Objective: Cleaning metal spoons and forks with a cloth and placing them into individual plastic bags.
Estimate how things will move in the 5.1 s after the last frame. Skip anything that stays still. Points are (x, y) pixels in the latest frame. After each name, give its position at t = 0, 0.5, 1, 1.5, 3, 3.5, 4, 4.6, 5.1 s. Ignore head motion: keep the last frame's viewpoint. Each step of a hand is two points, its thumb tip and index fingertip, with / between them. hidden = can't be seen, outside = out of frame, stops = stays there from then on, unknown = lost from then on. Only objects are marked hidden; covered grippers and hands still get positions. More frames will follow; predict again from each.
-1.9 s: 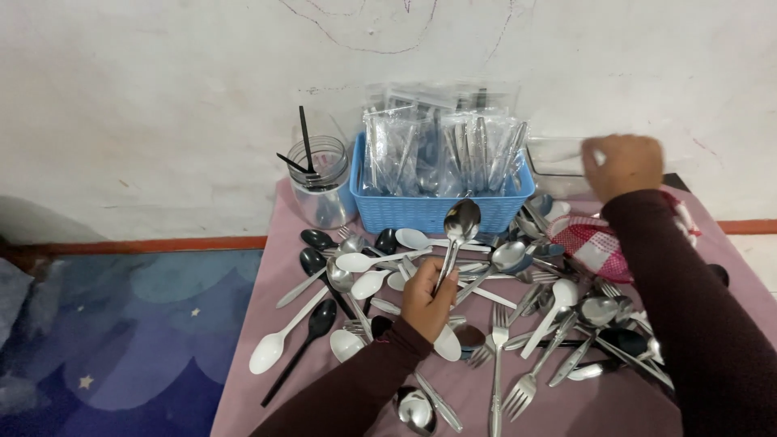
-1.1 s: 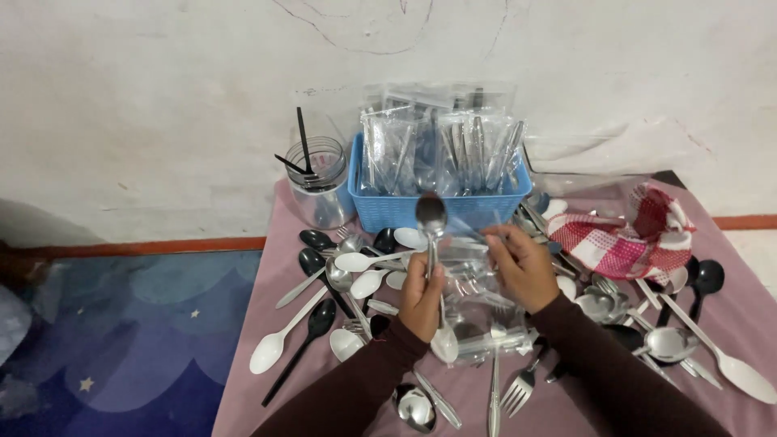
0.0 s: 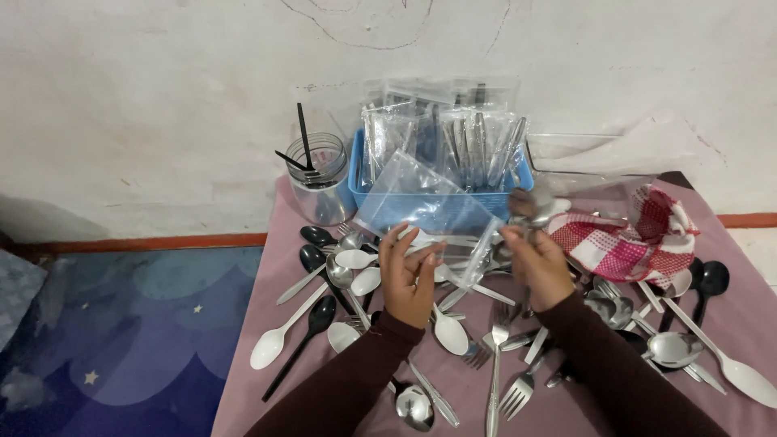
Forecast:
pair of metal spoons: (527, 243) (524, 241) (505, 261) (502, 259) (471, 274) stops
clear zip plastic bag: (427, 218) (437, 208) (412, 251) (400, 237) (384, 231) (385, 232) (385, 232) (387, 232) (404, 236)
left hand: (430, 256)/(418, 228) (440, 257)/(369, 227) (475, 286)/(457, 235) (421, 247)/(429, 240) (401, 238)/(405, 240) (403, 239)/(407, 240) (403, 239)/(406, 239) (404, 239)/(408, 240) (436, 254)/(428, 255)
right hand: (510, 231)/(506, 234) (502, 237)/(506, 239) (479, 258)/(490, 262) (490, 246)/(478, 248) (469, 272)/(460, 273) stops

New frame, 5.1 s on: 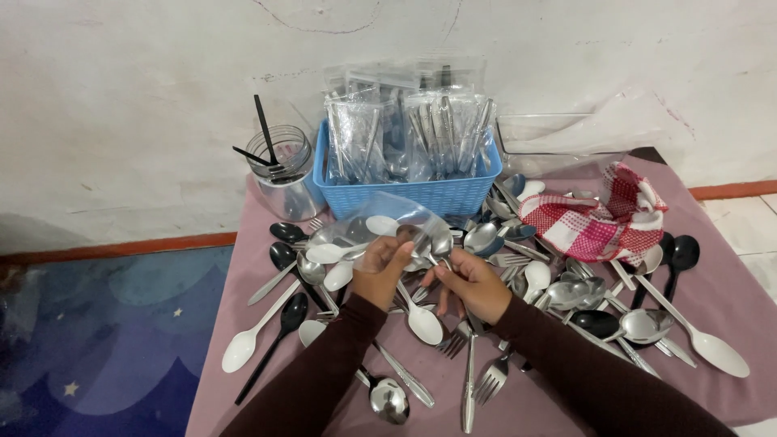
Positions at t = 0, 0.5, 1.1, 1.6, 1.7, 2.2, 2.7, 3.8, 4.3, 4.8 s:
pair of metal spoons: (444, 267) (469, 258) (448, 273) (438, 272) (439, 272) (435, 272) (443, 280) (404, 246) (375, 238) (361, 246)
clear zip plastic bag: (376, 231) (359, 226) (360, 227) (362, 228) (361, 229) (369, 230) (382, 241) (362, 233) (322, 244) (339, 249)
left hand: (410, 247)/(403, 249) (381, 230)/(375, 242) (382, 233)/(378, 245) (383, 235)/(379, 247) (383, 235)/(377, 246) (392, 238)/(386, 246) (417, 252)/(409, 263) (424, 259)/(424, 258) (397, 244)/(397, 245) (416, 259)/(411, 244)
right hand: (441, 268)/(436, 271) (456, 240)/(445, 248) (442, 269)/(431, 241) (454, 264)/(439, 234) (454, 262)/(440, 232) (450, 260)/(440, 234) (439, 269)/(449, 256) (448, 256)/(447, 241) (441, 281)/(469, 211) (436, 315)/(444, 230)

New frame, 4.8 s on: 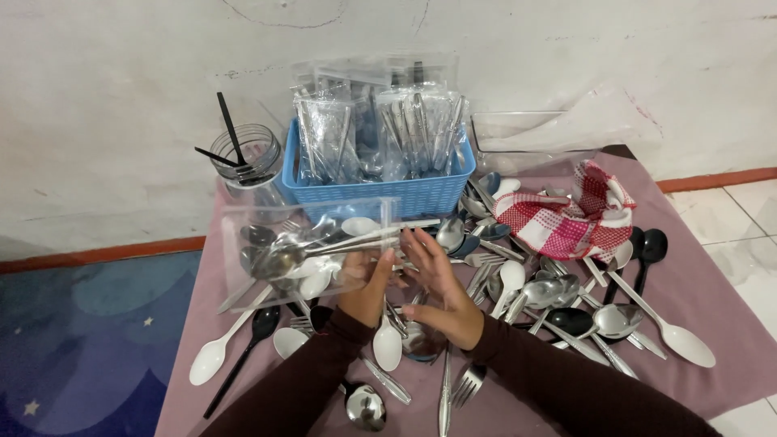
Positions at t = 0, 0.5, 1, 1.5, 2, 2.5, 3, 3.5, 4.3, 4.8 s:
pair of metal spoons: (334, 246) (320, 254) (343, 261) (452, 250) (434, 263) (439, 271) (439, 276) (437, 297) (437, 309) (445, 309)
clear zip plastic bag: (311, 250) (305, 251) (336, 259) (451, 254) (438, 263) (437, 274) (434, 281) (432, 291) (433, 298) (437, 299)
left hand: (390, 258)/(385, 243) (388, 258)/(380, 254) (425, 271)/(410, 276) (399, 260)/(404, 237) (422, 281)/(424, 259) (419, 286)/(419, 278) (420, 287)/(421, 282) (408, 272)/(429, 260) (431, 295)/(434, 284) (432, 298)/(440, 286)
right hand: (408, 315)/(415, 229) (400, 334)/(401, 244) (415, 283)/(427, 236) (513, 194)/(514, 192) (452, 237)/(507, 175) (433, 248)/(454, 228) (441, 242)/(450, 249) (449, 231)/(456, 234) (464, 237)/(455, 226) (461, 248)/(461, 238)

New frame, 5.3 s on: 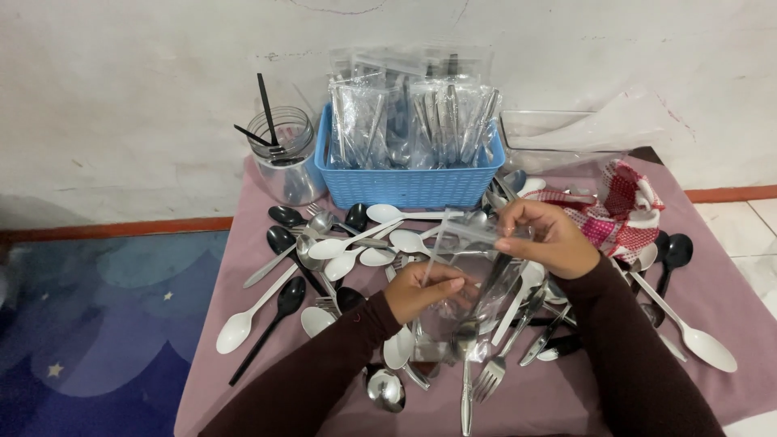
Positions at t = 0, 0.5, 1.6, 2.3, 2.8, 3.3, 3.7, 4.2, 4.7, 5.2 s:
pair of metal spoons: (474, 301) (473, 305) (455, 302) (443, 290) (443, 270) (456, 238) (519, 115) (467, 126) (468, 132) (463, 135)
clear zip plastic bag: (464, 289) (469, 291) (455, 296) (438, 285) (435, 261) (461, 233) (521, 112) (463, 119) (459, 124) (453, 125)
left hand: (459, 284)/(470, 281) (458, 287)/(472, 284) (456, 289)/(458, 284) (429, 264)/(428, 248) (424, 261)/(412, 219) (446, 271)/(442, 245) (433, 251)/(425, 227) (433, 252)/(428, 229) (436, 254)/(435, 235) (449, 301)/(457, 289)
right hand: (499, 247)/(509, 239) (512, 260)/(503, 255) (487, 262)/(469, 248) (463, 251)/(467, 191) (449, 264)/(452, 272) (488, 218)/(478, 208) (565, 127)/(557, 116) (487, 123)/(490, 117) (479, 131)/(508, 105) (468, 235)/(466, 224)

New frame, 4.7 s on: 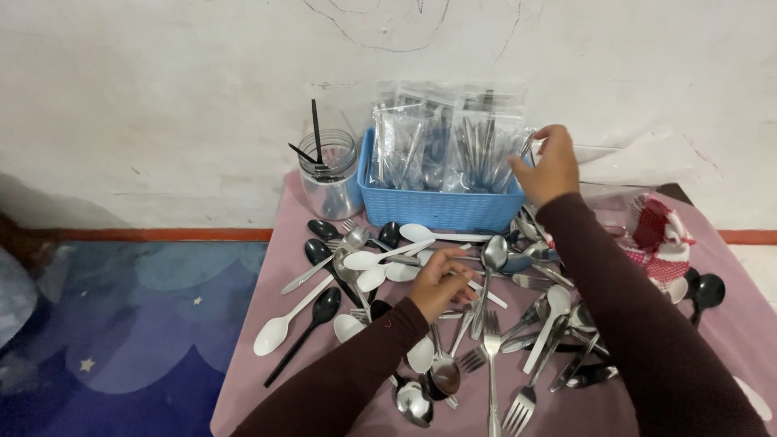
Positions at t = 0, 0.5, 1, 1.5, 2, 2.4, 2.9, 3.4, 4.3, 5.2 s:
red and white checkered cloth: (656, 243) (656, 243) (635, 243) (610, 221) (602, 227) (616, 215) (630, 221) (654, 229) (663, 240) (663, 240)
left hand: (467, 274)/(465, 256) (478, 321)/(486, 309) (459, 303)/(480, 299) (468, 306)/(479, 297) (467, 302)/(479, 295) (471, 309)/(480, 294) (471, 311)/(479, 297) (472, 309)/(481, 296) (473, 312)/(482, 297) (484, 305)/(483, 275)
right hand: (512, 160)/(540, 138) (498, 258)/(496, 247) (592, 257)/(580, 231) (573, 234)/(576, 222) (554, 259)/(549, 248) (606, 219)/(592, 206) (583, 235)/(574, 232) (596, 241)/(584, 237) (537, 237)/(542, 218) (498, 272)/(488, 255)

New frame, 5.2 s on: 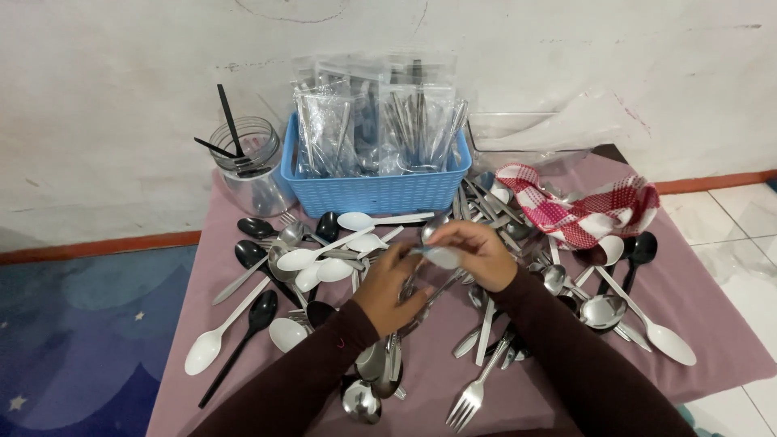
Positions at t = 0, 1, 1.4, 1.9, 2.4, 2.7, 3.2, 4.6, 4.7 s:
red and white checkered cloth: (578, 211) (578, 211) (578, 211) (578, 211) (578, 211) (578, 211) (580, 201) (461, 248) (467, 249)
metal spoon: (419, 251) (397, 242) (394, 228) (390, 227) (380, 228) (381, 227) (381, 226) (419, 228) (417, 227)
metal spoon: hidden (488, 204) (503, 173) (541, 178) (378, 246) (368, 246) (374, 245) hidden hidden
left hand: (428, 290)/(426, 258) (400, 269)/(421, 253) (397, 271)/(413, 241) (405, 278)/(414, 241) (397, 272)/(400, 240) (394, 251)/(403, 250) (389, 258)/(401, 252) (403, 286)/(408, 271) (403, 283)/(408, 273)
right hand: (438, 255)/(428, 238) (496, 212)/(492, 203) (530, 177)/(525, 171) (547, 169)/(546, 172) (416, 263)/(392, 261) (414, 274)/(391, 246) (529, 207)/(545, 185) (394, 294)/(380, 267) (397, 297)/(386, 251)

